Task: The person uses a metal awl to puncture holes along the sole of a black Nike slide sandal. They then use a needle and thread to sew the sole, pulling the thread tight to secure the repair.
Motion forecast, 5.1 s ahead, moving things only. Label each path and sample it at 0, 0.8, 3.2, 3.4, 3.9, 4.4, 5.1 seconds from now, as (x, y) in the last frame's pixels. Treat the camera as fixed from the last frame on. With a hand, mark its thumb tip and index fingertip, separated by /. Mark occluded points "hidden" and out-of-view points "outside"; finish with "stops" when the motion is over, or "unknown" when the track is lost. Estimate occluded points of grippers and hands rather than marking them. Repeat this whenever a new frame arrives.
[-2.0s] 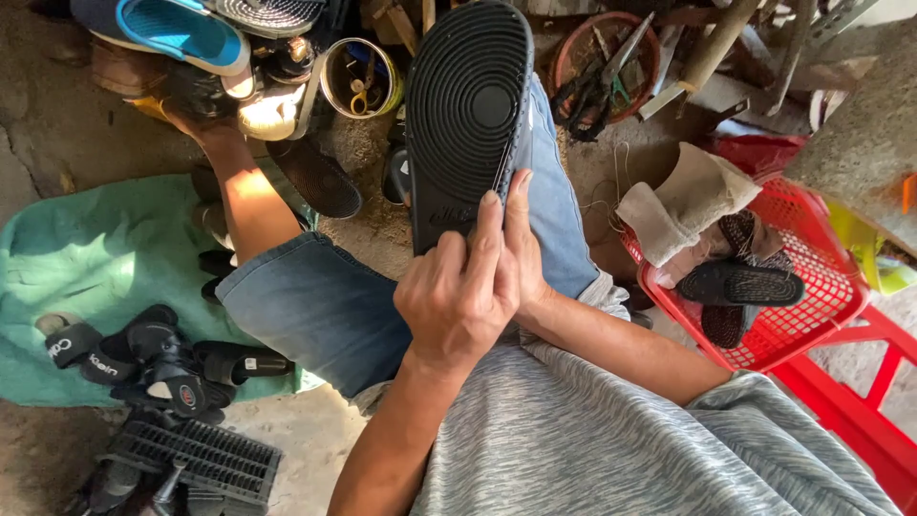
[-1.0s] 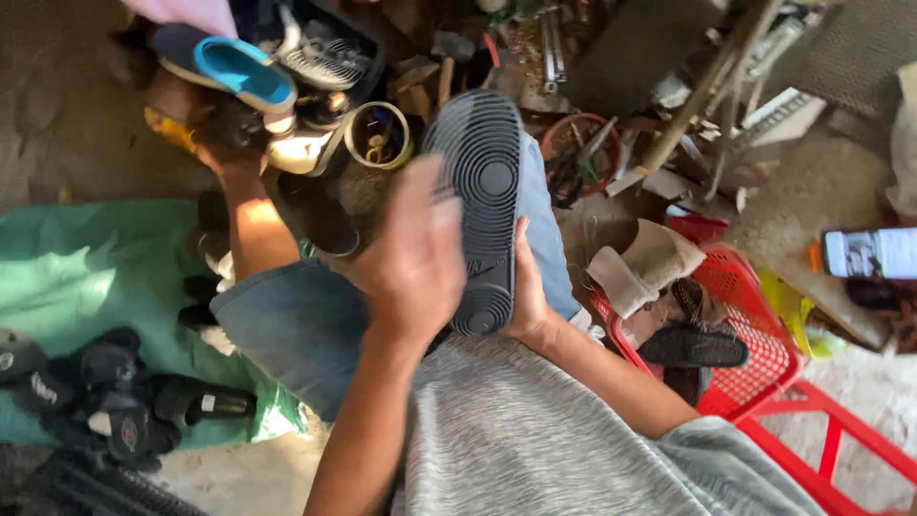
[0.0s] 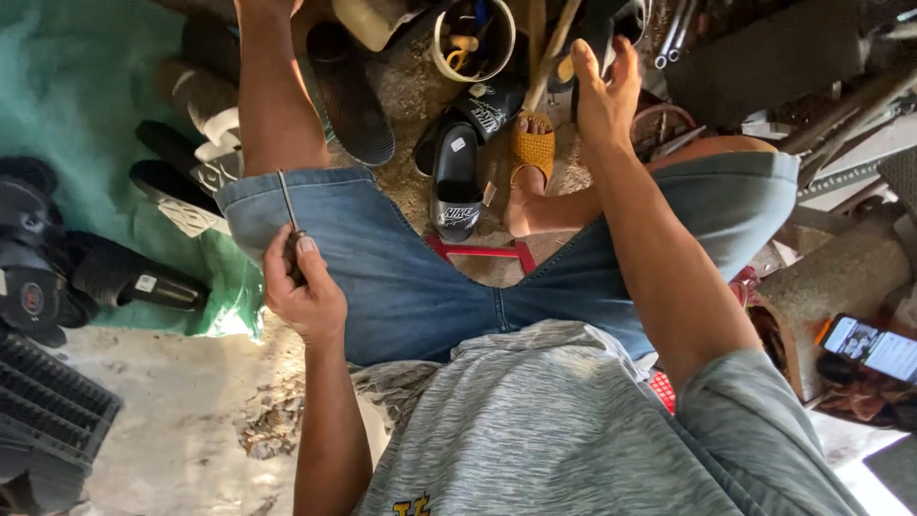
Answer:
black Nike slide sandal: (605, 36) (560, 64) stops
black Nike slide sandal: (457, 179) (463, 175) (829, 370) (644, 260) (705, 285) (740, 252) (744, 246)
metal awl with dark handle: (292, 236) (280, 234) hidden hidden (402, 357) (458, 374) (501, 370)
right hand: (582, 48)/(616, 33) (464, 232)/(465, 217) (680, 328)/(651, 285) (646, 329)/(615, 272) (635, 325)/(616, 279) (655, 289)/(647, 217) (637, 283)/(648, 205)

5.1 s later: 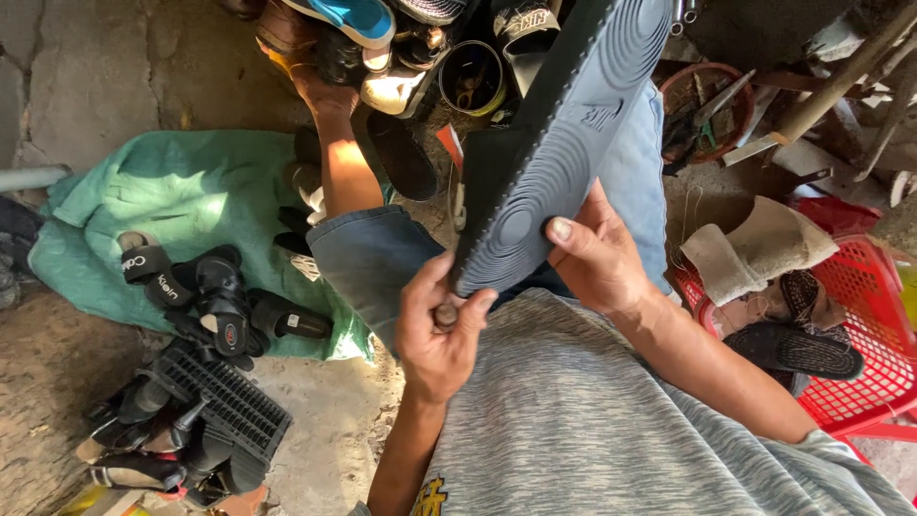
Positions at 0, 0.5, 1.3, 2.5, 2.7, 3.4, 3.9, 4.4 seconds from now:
black Nike slide sandal: (559, 143) (610, 154) (605, 150) (628, 142) (629, 143) (617, 139) (624, 130) (629, 125)
metal awl with dark handle: (446, 312) (489, 306) (522, 292) (539, 247) (539, 249) (536, 238) (546, 211) (562, 169)
left hand: (484, 299)/(443, 261) (532, 305)/(511, 262) (567, 282)/(556, 283) (532, 288)/(538, 253) (531, 286)/(540, 253) (533, 277)/(542, 242) (541, 251)/(551, 215) (550, 212)/(564, 176)
right hand: (554, 217)/(558, 148) (623, 203)/(586, 206) (625, 257)/(561, 255) (598, 218)/(554, 218) (598, 221)/(552, 214) (580, 211)/(549, 213) (579, 221)/(561, 219) (574, 220)/(562, 212)

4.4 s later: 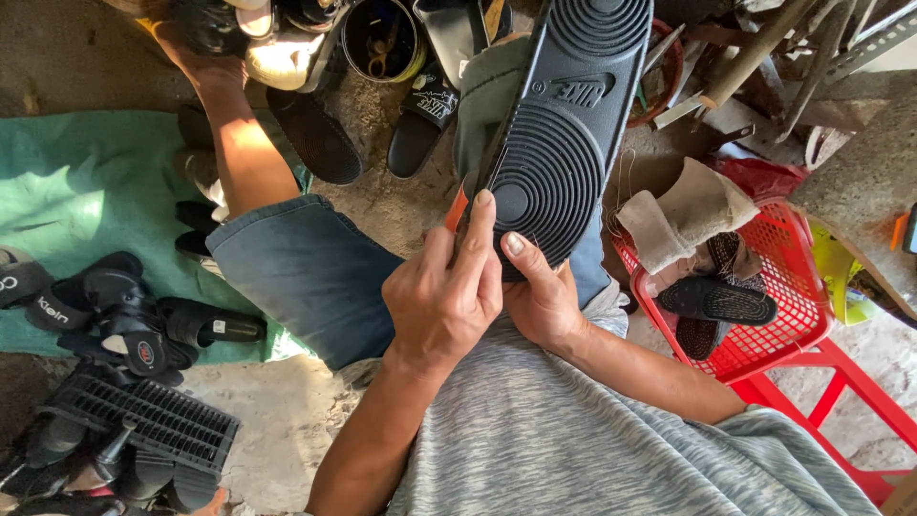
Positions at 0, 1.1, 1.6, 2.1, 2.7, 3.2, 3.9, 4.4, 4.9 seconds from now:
black Nike slide sandal: (562, 122) (571, 108) (487, 148) (523, 174) (505, 164) (521, 143) (514, 162) stops
metal awl with dark handle: (489, 186) (516, 127) hidden hidden (360, 270) (374, 260) (398, 263) (402, 269) (408, 270)
left hand: (479, 235)/(491, 194) (505, 184)/(518, 137) unknown
right hand: (509, 231)/(495, 225) (508, 242)/(499, 236) (477, 279)/(462, 274) (515, 285)/(499, 305) (522, 229)/(507, 218) (545, 246)/(539, 207) (528, 230)/(504, 250) (532, 235)/(501, 253) (534, 238)/(502, 256)

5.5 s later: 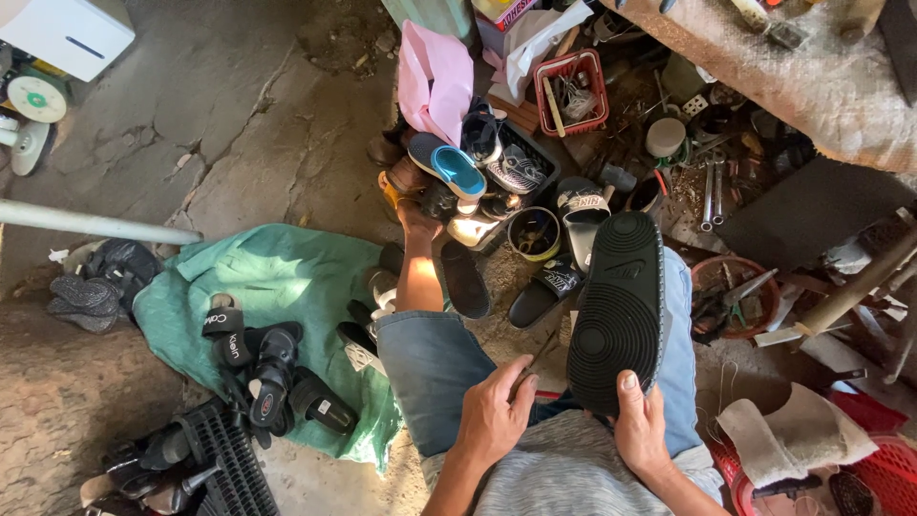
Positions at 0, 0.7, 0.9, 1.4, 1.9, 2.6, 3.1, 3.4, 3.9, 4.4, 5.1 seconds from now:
black Nike slide sandal: (618, 315) (617, 322) (637, 306) (639, 288) (626, 287) (623, 286) (614, 286) (613, 285) (616, 286) (613, 282) (614, 277)
metal awl with dark handle: (530, 367) (531, 378) (525, 379) (536, 368) (594, 381) (600, 380) (606, 376) (605, 372) (616, 371) (629, 350) (645, 318)
left hand: (533, 381)/(529, 357) (535, 389)/(534, 365) (529, 387)/(530, 365) (524, 398)/(528, 364) (578, 421)/(584, 386) (586, 412)/(598, 385) (591, 410)/(604, 382) (594, 408)/(604, 379) (605, 405)/(618, 374) (619, 383)/(631, 353) (632, 350)/(648, 318)
right hand: (626, 371)/(598, 388) (623, 388)/(605, 378) (604, 390)/(597, 376) (597, 352)/(590, 358) (572, 343)/(561, 360) (556, 342)/(558, 357) (564, 346)/(563, 352) (571, 341)/(565, 344) (562, 338)/(560, 341) (556, 337)/(562, 345) (575, 348)/(574, 352)

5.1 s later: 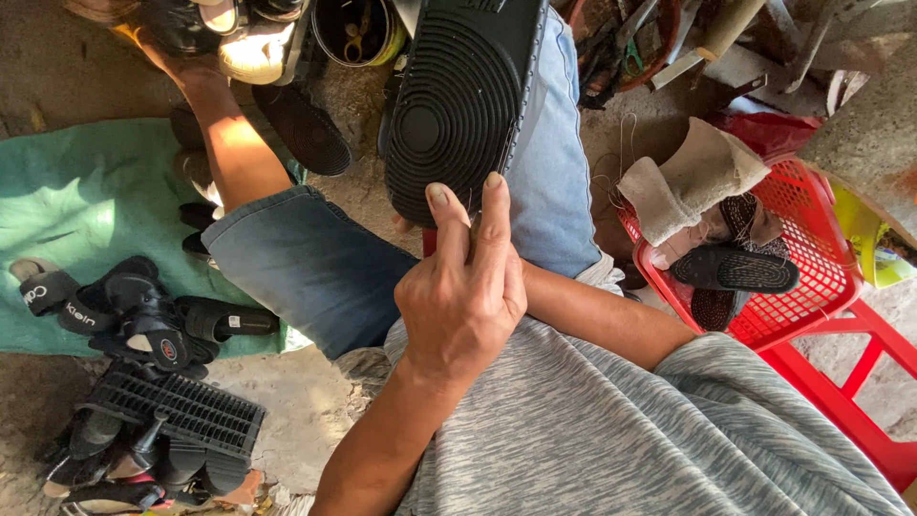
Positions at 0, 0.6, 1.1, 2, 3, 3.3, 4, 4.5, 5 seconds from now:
black Nike slide sandal: (461, 86) (463, 79) (472, 73) (498, 225) (469, 238) (475, 245) (511, 192) (586, 164) (545, 157)
metal awl with dark handle: (500, 172) (520, 115) (439, 205) (359, 285) (360, 296) (355, 302) (366, 297) (465, 331) (402, 272)
left hand: (493, 228)/(504, 173) (515, 180)/(514, 126) (416, 261)/(417, 201) (397, 281)/(379, 232) (408, 284)/(372, 263) (405, 292)/(371, 266) (403, 296)/(397, 277) (514, 333)/(483, 310) (407, 311)/(396, 267)
right hand: (436, 216)/(441, 215) (468, 203)/(463, 200) (456, 216)/(433, 192) (565, 185)/(588, 84) (521, 201)/(535, 148) (544, 173)/(540, 170) (678, 142)/(669, 71) (609, 213)/(596, 144) (549, 212)/(547, 166)

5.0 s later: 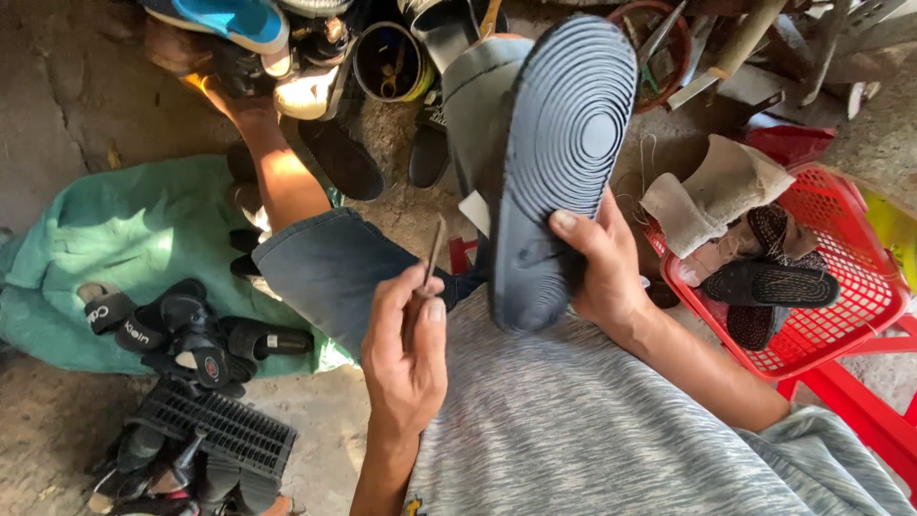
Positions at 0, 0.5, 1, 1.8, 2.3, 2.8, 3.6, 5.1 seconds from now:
black Nike slide sandal: (556, 172) (534, 164) (533, 161) (541, 145) (549, 136) (526, 154) (566, 90) outside
black Nike slide sandal: (428, 143) (428, 143) (428, 143) (428, 143) (428, 143) (428, 143) (428, 143) (433, 170)
metal awl with dark handle: (427, 275) (465, 249) (461, 239) (460, 190) (468, 168) (419, 194) (261, 216) (404, 183)
left hand: (431, 311)/(422, 271) (470, 289)/(466, 255) (467, 280)/(466, 245) (465, 232)/(465, 193) (470, 215)/(472, 172) (455, 214)/(423, 178) (274, 214)/(302, 220) (420, 173)/(425, 184)
right hand: (561, 220)/(559, 181) (535, 204)/(575, 139) (529, 198)/(575, 128) (523, 189)/(573, 120) (528, 170)/(552, 122) (530, 191)/(551, 134) (576, 142)/(591, 78) outside

